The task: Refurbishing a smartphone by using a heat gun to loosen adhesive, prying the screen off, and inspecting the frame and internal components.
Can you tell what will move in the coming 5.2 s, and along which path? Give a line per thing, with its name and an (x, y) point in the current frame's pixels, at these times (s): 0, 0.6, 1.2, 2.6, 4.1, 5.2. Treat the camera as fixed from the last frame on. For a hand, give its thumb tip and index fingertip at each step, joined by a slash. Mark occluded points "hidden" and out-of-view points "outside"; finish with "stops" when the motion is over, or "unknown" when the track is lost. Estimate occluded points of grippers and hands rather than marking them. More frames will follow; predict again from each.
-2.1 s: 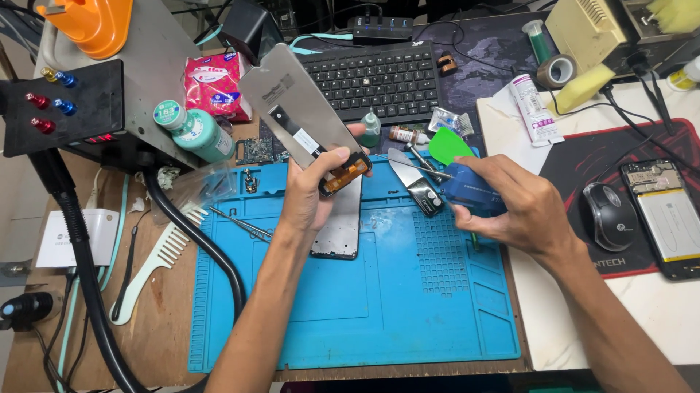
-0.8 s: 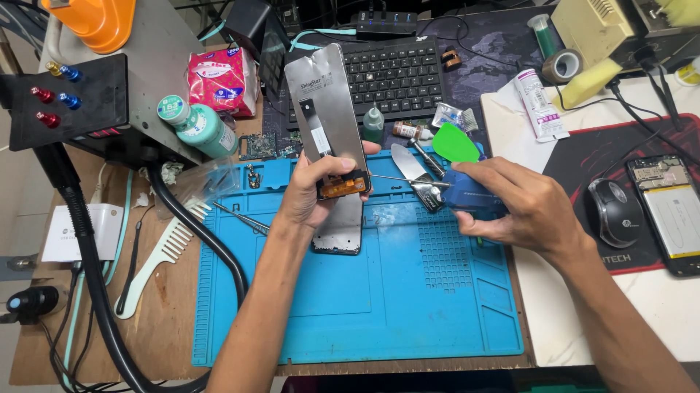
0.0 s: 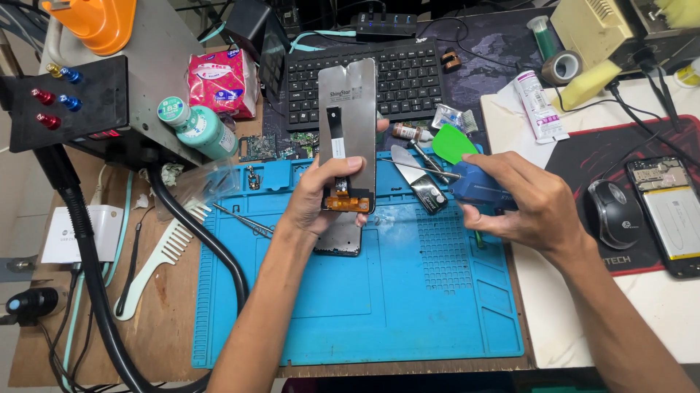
phone display panel with orange flex cable: (348, 135) (348, 138) (347, 139) (337, 130) (352, 147) (355, 166)
blue rotary glue remover tool: (481, 188) (479, 194) (476, 194) (474, 201) (493, 182) (482, 191)
left hand: (363, 163)/(385, 121) (361, 164)/(384, 120) (359, 165)/(384, 121) (351, 157)/(358, 165) (369, 160)/(376, 136) (366, 159)/(372, 147)
right hand: (465, 198)/(465, 161) (462, 211)/(461, 170) (460, 208)/(460, 167) (460, 212)/(457, 176) (472, 195)/(481, 152) (467, 202)/(466, 164)

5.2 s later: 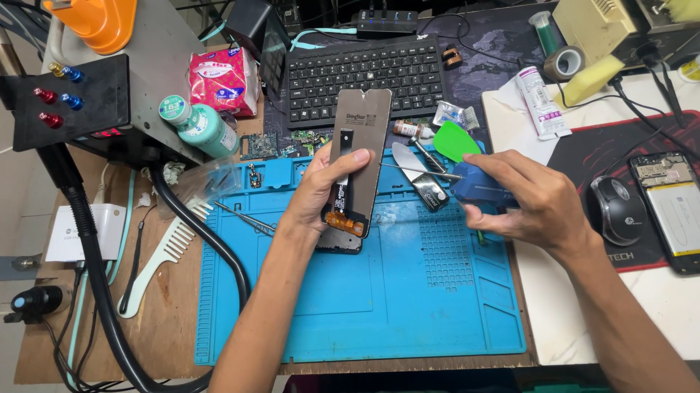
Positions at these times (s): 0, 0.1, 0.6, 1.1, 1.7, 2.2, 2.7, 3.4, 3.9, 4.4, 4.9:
phone display panel with orange flex cable: (355, 163) (356, 163) (355, 163) (413, 197) (440, 225) (454, 234) (459, 237) (451, 222) (435, 231) (436, 227) (435, 223)
blue rotary glue remover tool: (483, 187) (484, 187) (482, 191) (472, 222) (485, 221) (498, 223) (501, 223) (491, 213) (480, 222) stops
left hand: (366, 156)/(372, 144) (367, 155)/(372, 143) (365, 154)/(371, 142) (431, 188)/(435, 164) (409, 184)/(408, 177) (394, 186)/(389, 183) (393, 194)/(373, 195) (323, 163)/(309, 167) (371, 176)/(373, 162) (367, 165)/(368, 166) (362, 163)/(368, 167)
right hand: (468, 199)/(467, 161) (467, 200)/(466, 160) (470, 204)/(468, 163) (470, 223)/(434, 195) (467, 218)/(444, 209) (474, 223)/(455, 216) (480, 227)/(456, 210) (481, 209)/(452, 193) (465, 217)/(440, 207) (458, 220)/(439, 211) (455, 218)/(438, 207)

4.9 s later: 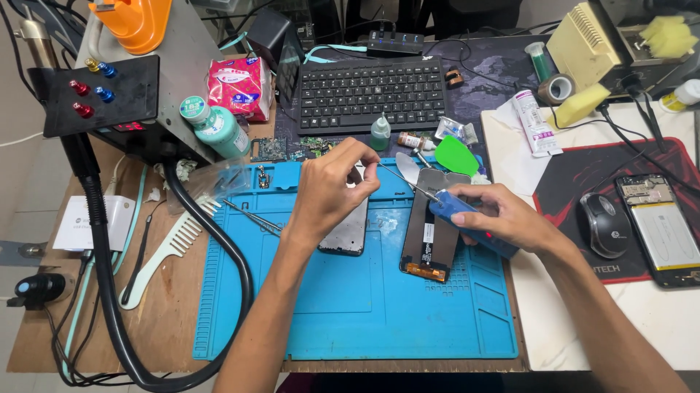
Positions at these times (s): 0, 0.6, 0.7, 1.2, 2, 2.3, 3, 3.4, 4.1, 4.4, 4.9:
phone display panel with orange flex cable: (434, 225) (436, 225) (436, 224) (436, 241) (431, 229) (432, 227) (431, 226) (432, 224) (406, 190) (362, 160) (350, 161)
blue rotary glue remover tool: (474, 222) (474, 223) (474, 222) (475, 232) (474, 223) (476, 223) (475, 223) (476, 222) (477, 215) (471, 208) (453, 208)
left hand: (370, 163)/(376, 167) (371, 163)/(377, 165) (371, 165)/(375, 169) (373, 190)/(374, 190) (319, 149)/(325, 163) (318, 155)/(314, 174) (307, 161)/(321, 160) (324, 148)/(325, 151) (408, 173)/(406, 154) (361, 138)/(361, 123) (358, 140)/(355, 130)
right hand: (453, 219)/(437, 210) (454, 218)/(438, 207) (454, 221)/(438, 212) (461, 235)/(437, 224) (478, 215)/(438, 208) (478, 215)/(437, 206) (477, 216)/(439, 206) (478, 215)/(439, 203) (483, 208)/(447, 187) (458, 199)/(446, 178) (435, 222)/(435, 188)

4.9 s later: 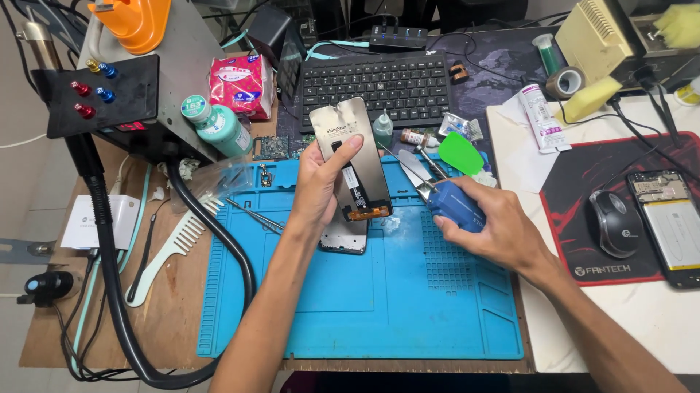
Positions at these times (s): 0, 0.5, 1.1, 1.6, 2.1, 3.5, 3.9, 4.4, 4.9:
phone display panel with orange flex cable: (351, 159) (353, 161) (354, 163) (347, 161) (343, 157) (344, 158) (346, 156) (346, 157) (365, 167)
blue rotary glue remover tool: (457, 207) (457, 208) (459, 209) (457, 211) (449, 220) (458, 212) (463, 213) (463, 213) (469, 203)
left hand: (359, 138)/(356, 128) (367, 142)/(362, 130) (367, 146)/(364, 133) (360, 141)/(356, 131) (356, 136)/(351, 126) (370, 151)/(348, 129) (371, 148)/(347, 129) (370, 147)/(345, 130) (392, 159)/(368, 139)
right hand: (439, 222)/(438, 187) (439, 225)/(440, 188) (440, 225)/(443, 189) (436, 230)/(440, 192) (426, 240)/(429, 202) (434, 232)/(441, 191) (441, 231)/(444, 191) (441, 231)/(444, 193) (448, 218)/(454, 182)

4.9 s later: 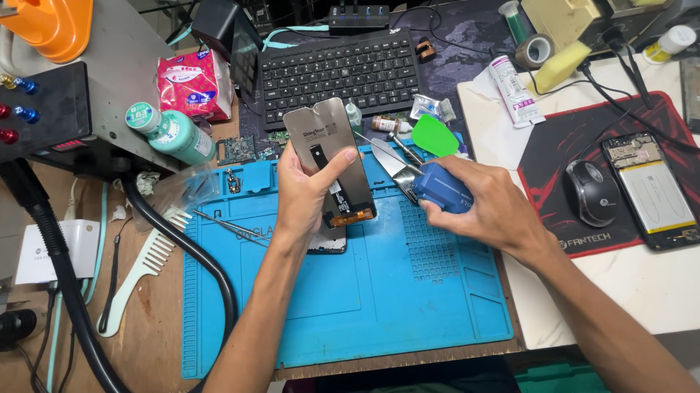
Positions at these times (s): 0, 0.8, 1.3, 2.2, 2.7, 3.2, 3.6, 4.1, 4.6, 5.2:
phone display panel with orange flex cable: (330, 163) (336, 187) (338, 189) (336, 190) (336, 190) (342, 192) (336, 188) (329, 184) (339, 191) (344, 194)
blue rotary glue remover tool: (443, 189) (469, 180) (462, 187) (460, 191) (458, 191) (460, 185) (457, 191) (453, 198) (460, 189) (464, 184)
left hand: (357, 152)/(331, 132) (344, 147)/(346, 146) (350, 148)/(348, 157) (353, 150)/(351, 155) (354, 150)/(352, 154) (363, 151)/(360, 152) (350, 149)/(348, 154) (339, 142)/(336, 149) (353, 154)/(350, 157) (367, 158)/(362, 154)
right hand: (423, 207)/(426, 168) (450, 199)/(448, 155) (446, 207)/(444, 161) (436, 209)/(440, 166) (436, 211)/(439, 166) (437, 204)/(443, 160) (435, 210)/(435, 166) (432, 217)/(433, 173) (436, 206)/(440, 163) (436, 202)/(443, 159)

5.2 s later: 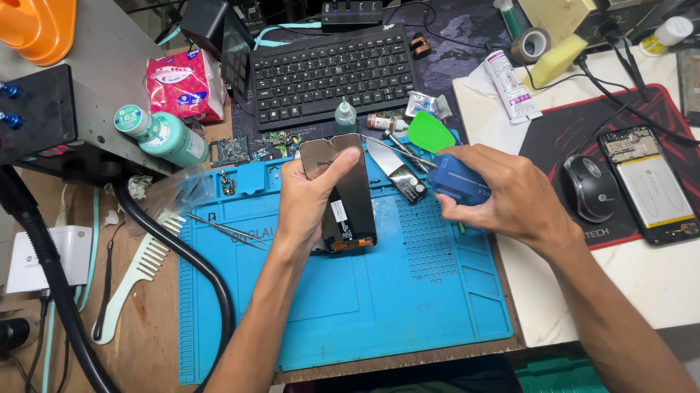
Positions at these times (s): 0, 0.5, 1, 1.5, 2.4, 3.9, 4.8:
phone display panel with orange flex cable: (339, 192) (347, 198) (377, 227) (386, 205) (352, 125) (291, 115) (286, 117)
blue rotary glue remover tool: (460, 180) (468, 173) (472, 197) (472, 192) (454, 203) (463, 176) (460, 183)
left hand: (362, 155)/(357, 151) (374, 160)/(372, 156) (395, 185)/(398, 186) (375, 167)/(389, 159) (396, 176)/(385, 150) (346, 146)/(332, 128) (341, 145)/(330, 130)
right hand: (433, 199)/(439, 155) (444, 190)/(447, 150) (459, 200)/(433, 177) (452, 186)/(434, 171) (440, 200)/(409, 171) (440, 194)/(441, 152) (436, 201)/(437, 157)

